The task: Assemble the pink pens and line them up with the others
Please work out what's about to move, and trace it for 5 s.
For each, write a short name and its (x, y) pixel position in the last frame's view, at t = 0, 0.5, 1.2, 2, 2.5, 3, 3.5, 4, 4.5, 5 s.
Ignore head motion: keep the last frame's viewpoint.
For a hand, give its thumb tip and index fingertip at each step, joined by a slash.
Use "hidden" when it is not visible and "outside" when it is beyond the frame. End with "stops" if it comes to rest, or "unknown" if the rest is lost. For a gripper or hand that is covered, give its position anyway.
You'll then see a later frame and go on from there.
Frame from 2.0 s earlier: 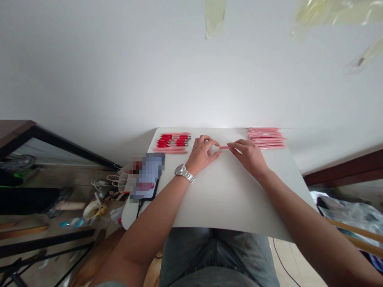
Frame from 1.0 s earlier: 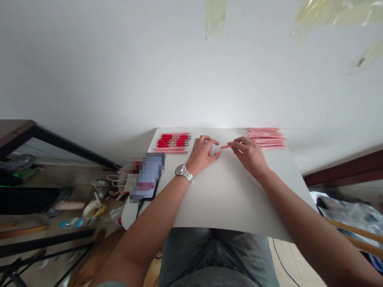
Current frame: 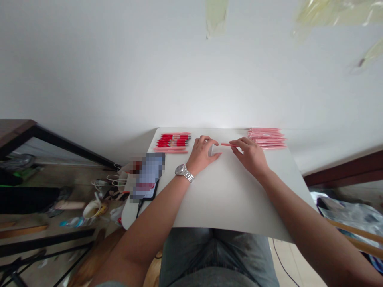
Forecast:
left hand: (220, 154)/(219, 145) (220, 154)/(219, 145) (221, 155)/(220, 145) (217, 149)/(217, 142) (207, 138)/(206, 141) (203, 136)/(202, 144) (204, 136)/(203, 144) (205, 136)/(203, 145) (206, 137)/(204, 145) (212, 146)/(214, 146)
right hand: (234, 147)/(229, 144) (234, 147)/(232, 144) (231, 149)/(232, 146) (230, 147)/(231, 145) (228, 149)/(236, 155) (227, 151)/(235, 156) (231, 146)/(237, 151) (231, 147)/(231, 143) stops

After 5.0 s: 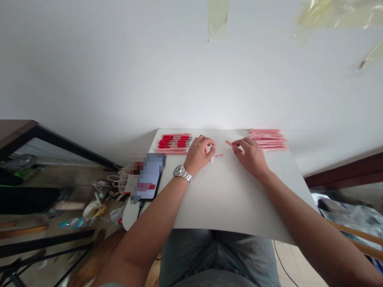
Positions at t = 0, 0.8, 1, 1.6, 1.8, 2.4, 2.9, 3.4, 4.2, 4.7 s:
small pink pen plunger: (207, 151) hidden hidden hidden (208, 150) (211, 143) (211, 139) (218, 146) (221, 147) (223, 146)
left hand: (213, 147)/(215, 147) (216, 155)/(216, 153) (216, 155)/(215, 153) (217, 155)/(215, 154) (214, 151)/(214, 150) (213, 143)/(211, 143) (213, 142)/(213, 142) (218, 144)/(217, 145) (219, 147)/(221, 146) (220, 147)/(222, 145)

